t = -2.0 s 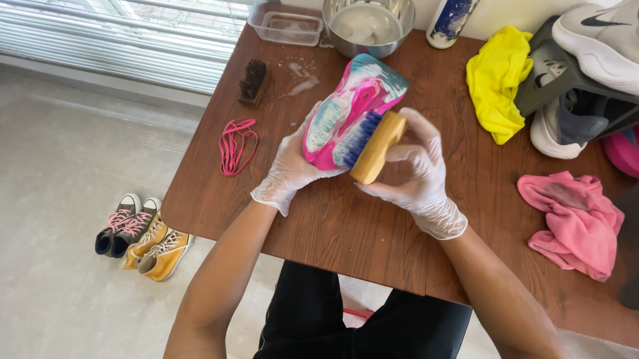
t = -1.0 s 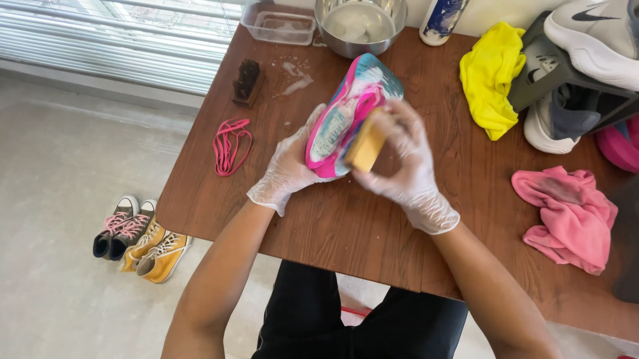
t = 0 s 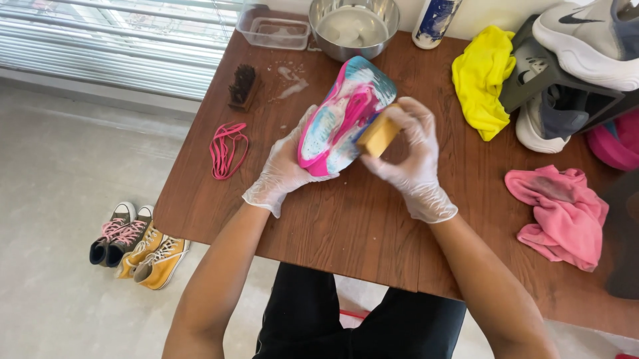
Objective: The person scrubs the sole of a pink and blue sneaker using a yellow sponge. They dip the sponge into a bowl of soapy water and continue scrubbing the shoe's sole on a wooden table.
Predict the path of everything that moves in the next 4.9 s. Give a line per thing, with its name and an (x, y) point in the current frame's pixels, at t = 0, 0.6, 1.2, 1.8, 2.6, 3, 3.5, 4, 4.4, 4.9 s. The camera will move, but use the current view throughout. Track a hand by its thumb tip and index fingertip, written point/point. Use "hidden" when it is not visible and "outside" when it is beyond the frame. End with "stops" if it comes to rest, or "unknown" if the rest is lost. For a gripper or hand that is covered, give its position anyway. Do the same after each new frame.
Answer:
pink and blue sneaker: (344, 116) (345, 113) (346, 116) (350, 117) (351, 122) (352, 123) (349, 123) (341, 125) (339, 139) (337, 155)
yellow wooden brush with blue bristles: (379, 131) (389, 126) (374, 136) (363, 147) (375, 131) (354, 151) (358, 150) (414, 109) (407, 119) (402, 122)
left hand: (342, 176)/(318, 108) (340, 177)/(317, 109) (339, 179)/(317, 110) (340, 181)/(321, 112) (339, 185)/(326, 115) (342, 186)/(331, 117) (337, 188)/(324, 114) (319, 192)/(315, 112) (289, 168)/(307, 113) (325, 148)/(336, 119)
right hand: (357, 161)/(388, 112) (368, 150)/(402, 105) (350, 162)/(384, 112) (338, 175)/(366, 129) (349, 160)/(385, 114) (336, 187)/(374, 134) (339, 189)/(366, 140) (412, 114)/(439, 91) (412, 110)/(424, 99) (407, 113)/(416, 102)

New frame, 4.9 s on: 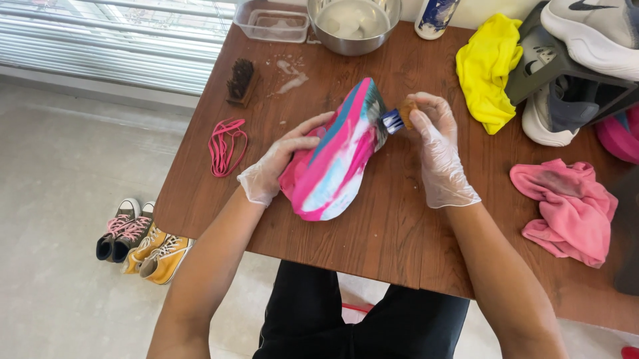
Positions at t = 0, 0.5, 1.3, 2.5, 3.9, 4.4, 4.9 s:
pink and blue sneaker: (334, 152) (325, 145) (321, 149) stops
yellow wooden brush with blue bristles: (400, 118) (390, 118) (364, 140) (377, 130) (353, 151) (378, 126) (389, 117)
left hand: (322, 145)/(334, 115) (312, 142)/(320, 121) stops
right hand: (406, 108)/(415, 96) (370, 145)/(409, 85) (340, 166)/(369, 110) (355, 154)/(390, 132) (336, 184)/(366, 154) (355, 150)/(385, 135) (371, 140)/(400, 133)

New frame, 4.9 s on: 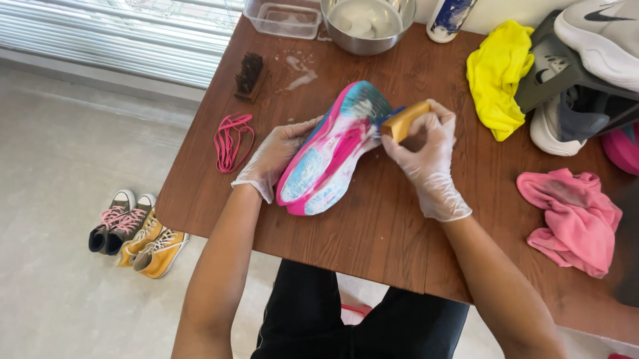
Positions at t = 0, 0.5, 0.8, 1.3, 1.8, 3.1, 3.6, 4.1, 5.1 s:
yellow wooden brush with blue bristles: (402, 121) (394, 129) (381, 136) (395, 129) (390, 128) (384, 134) (376, 131) (370, 99) (357, 130)
left hand: (338, 140)/(337, 119) (335, 141)/(336, 123) (337, 141)/(339, 121) (337, 144)/(338, 124) (334, 144)/(337, 126) (337, 142)/(335, 126) (336, 143)/(336, 129) (332, 142)/(333, 128) (337, 146)/(343, 131)
right hand: (383, 143)/(413, 138) (372, 156)/(407, 150) (359, 166)/(397, 156) (375, 156)/(411, 149) (374, 154)/(403, 144) (366, 159)/(399, 144) (355, 162)/(390, 145) (352, 128)/(381, 112) (337, 161)/(367, 138)

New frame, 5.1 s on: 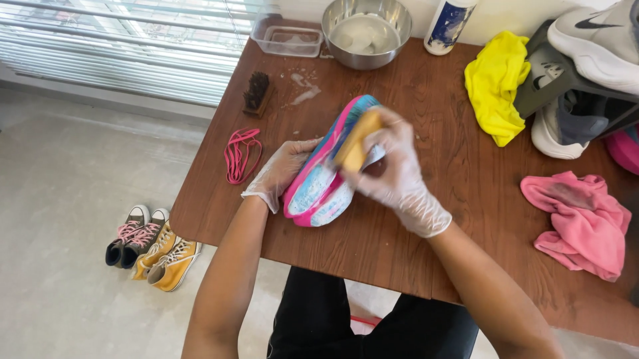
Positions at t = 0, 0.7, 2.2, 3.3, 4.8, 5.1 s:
pink and blue sneaker: (333, 162) (335, 165) (340, 161) (338, 163) (344, 181) (341, 180)
yellow wooden brush with blue bristles: (357, 140) (371, 133) (405, 141) (390, 151) (435, 112) (392, 31)
left hand: (340, 155)/(344, 141) (342, 157)/(346, 141) (341, 154)/(342, 138) (336, 156)/(342, 140) (336, 171)/(350, 155) (326, 159)/(345, 153)
right hand: (340, 170)/(367, 147) (352, 157)/(383, 139) (386, 162)/(418, 140) (375, 180)/(404, 153) (470, 109)/(449, 85) (376, 46)/(402, 11)

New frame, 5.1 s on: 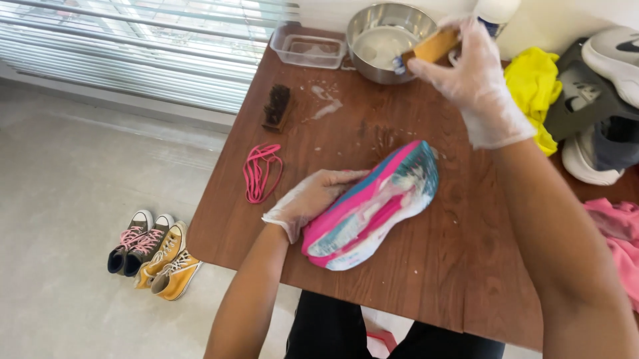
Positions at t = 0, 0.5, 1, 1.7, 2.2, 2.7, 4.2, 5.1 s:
pink and blue sneaker: (371, 205) (368, 201) (374, 201) (371, 212) (368, 212) (369, 214) (390, 210) (389, 219)
yellow wooden brush with blue bristles: (429, 50) (390, 47) outside (316, 44) (320, 44) (320, 35) (451, 150) (467, 163)
left hand: (357, 184)/(375, 177) (347, 179)/(371, 171) (353, 179)/(376, 170) (356, 184)/(381, 175) (353, 185)/(377, 174) (353, 185)/(377, 175) (383, 203)/(393, 187) (391, 205)/(399, 195)
right hand: (412, 65)/(442, 30) (375, 51)/(403, 33) (361, 2)/outside (303, 38)/(323, 40) (325, 48)/(327, 40) (329, 35)/(339, 27) (443, 179)/(463, 126) (449, 174)/(466, 141)

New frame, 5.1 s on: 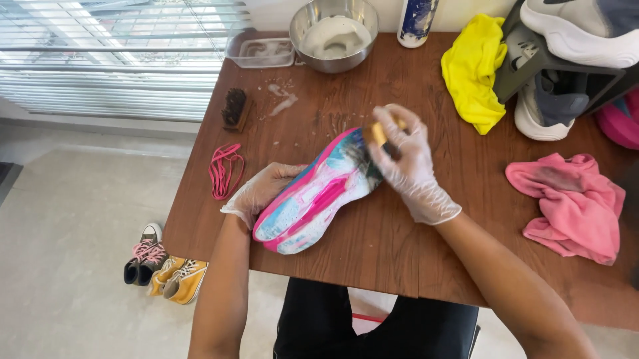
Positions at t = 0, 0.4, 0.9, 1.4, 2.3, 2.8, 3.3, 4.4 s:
yellow wooden brush with blue bristles: (382, 133) (385, 137) (363, 155) (383, 151) (377, 156) (370, 159) (394, 139) (385, 146)
left hand: (318, 178)/(328, 169) (324, 178)/(333, 170) (328, 176)/(334, 171) (321, 130)/(343, 153) (340, 148)/(324, 165) (337, 146)/(322, 163) (339, 147)/(324, 163) (340, 147)/(330, 153)
right hand: (369, 145)/(377, 112) (370, 151)/(379, 117) (344, 183)/(344, 150) (378, 169)/(381, 139) (355, 188)/(385, 144) (352, 185)/(384, 153) (382, 152)/(396, 122) (365, 173)/(360, 147)

